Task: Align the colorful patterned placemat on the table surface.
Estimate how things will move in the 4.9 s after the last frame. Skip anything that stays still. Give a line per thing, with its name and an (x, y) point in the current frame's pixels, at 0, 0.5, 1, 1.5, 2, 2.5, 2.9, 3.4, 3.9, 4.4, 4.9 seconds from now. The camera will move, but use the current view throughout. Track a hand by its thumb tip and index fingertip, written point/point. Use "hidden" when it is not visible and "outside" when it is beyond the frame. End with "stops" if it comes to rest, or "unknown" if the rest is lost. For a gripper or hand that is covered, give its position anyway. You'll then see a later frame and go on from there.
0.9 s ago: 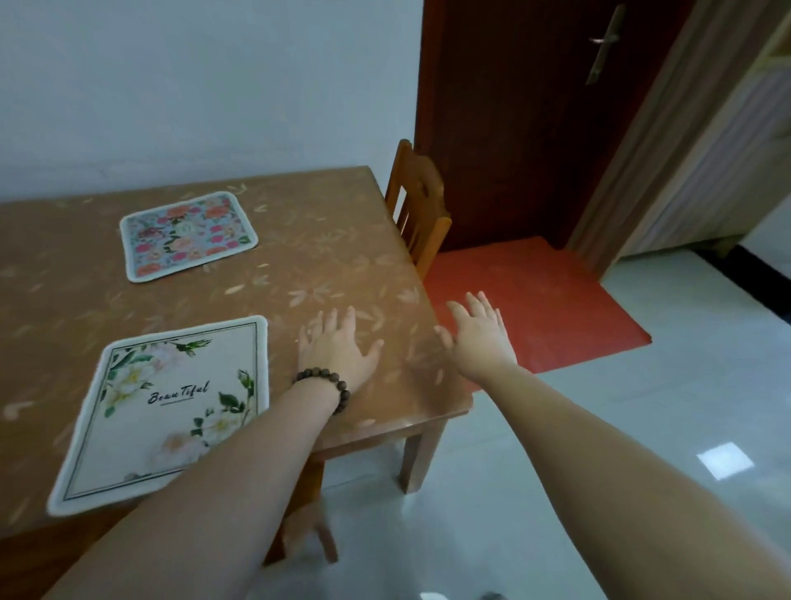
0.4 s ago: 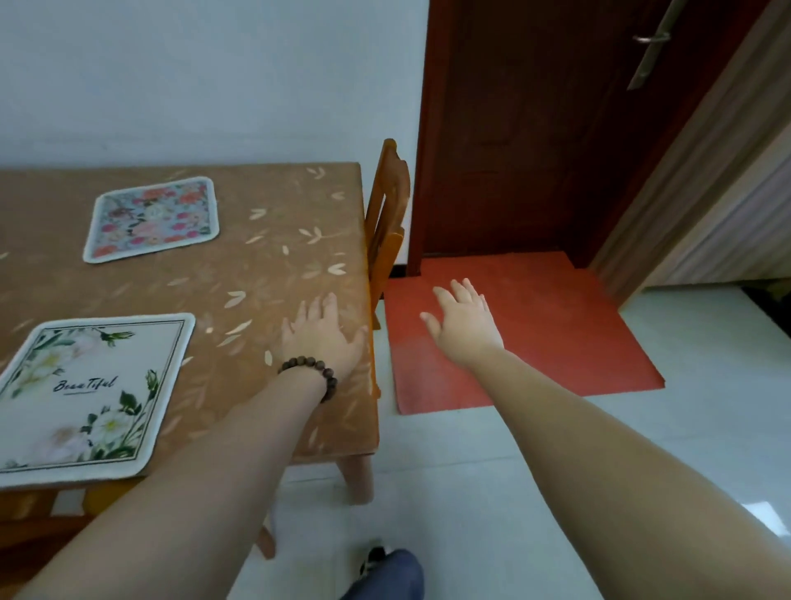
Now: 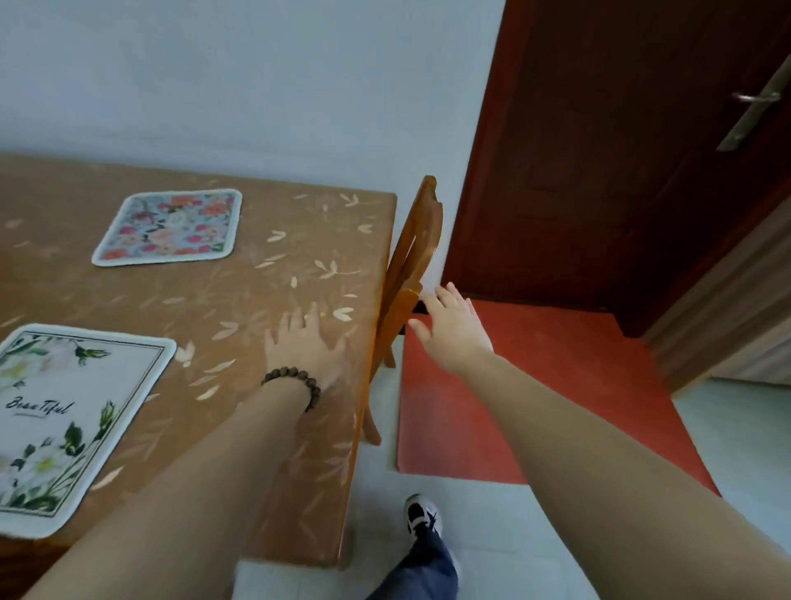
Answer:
colorful rose-patterned placemat: (171, 226) (171, 226) (171, 226) (171, 226) (171, 226) (181, 231) (191, 232) (199, 244) (197, 251) (191, 262) (191, 258)
left hand: (347, 329)/(312, 300) (325, 227)/(287, 221) (265, 232)/(220, 238) (255, 223)/(217, 234) (235, 233)/(193, 239) (233, 235)/(194, 243) (237, 246)/(203, 250) (269, 261)/(234, 265) (274, 245)/(224, 263) (264, 246)/(216, 266) (242, 279)/(207, 283)
right hand: (414, 316)/(423, 289) (373, 208)/(373, 194) (300, 211)/(287, 205) (282, 202)/(270, 200) (243, 193)/(235, 191) (231, 199)/(221, 195) (252, 205)/(239, 200) (287, 246)/(267, 240) (257, 231)/(236, 222) (217, 222)/(202, 215) (254, 233)/(232, 219)

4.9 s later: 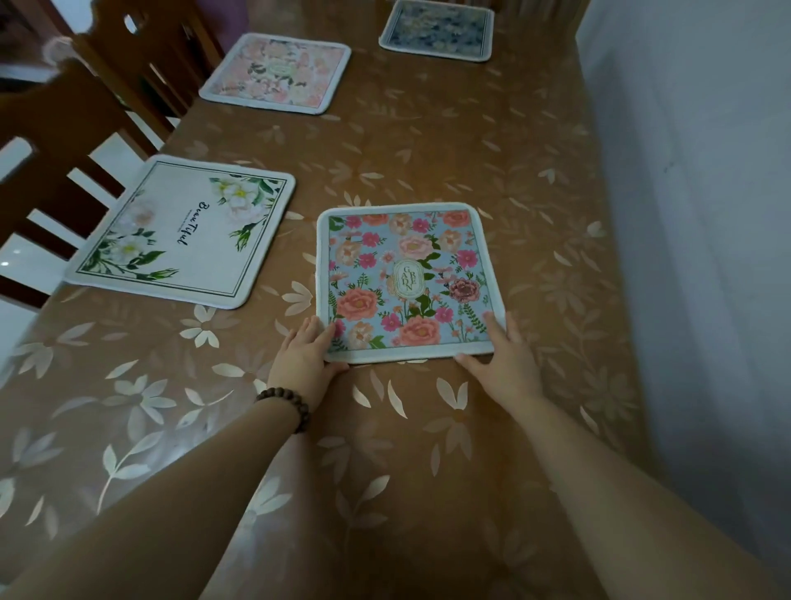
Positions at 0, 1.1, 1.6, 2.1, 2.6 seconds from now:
colorful rose-patterned placemat: (407, 280) (401, 330) (385, 403) (369, 456) (373, 453)
left hand: (347, 357)/(334, 313) (306, 404)/(320, 386) (267, 501)/(281, 480) (244, 566)/(260, 505) (261, 574)/(245, 478)
right hand: (456, 351)/(487, 311) (503, 429)/(484, 387) (496, 539)/(471, 482) outside/(462, 555) (392, 598)/(467, 512)

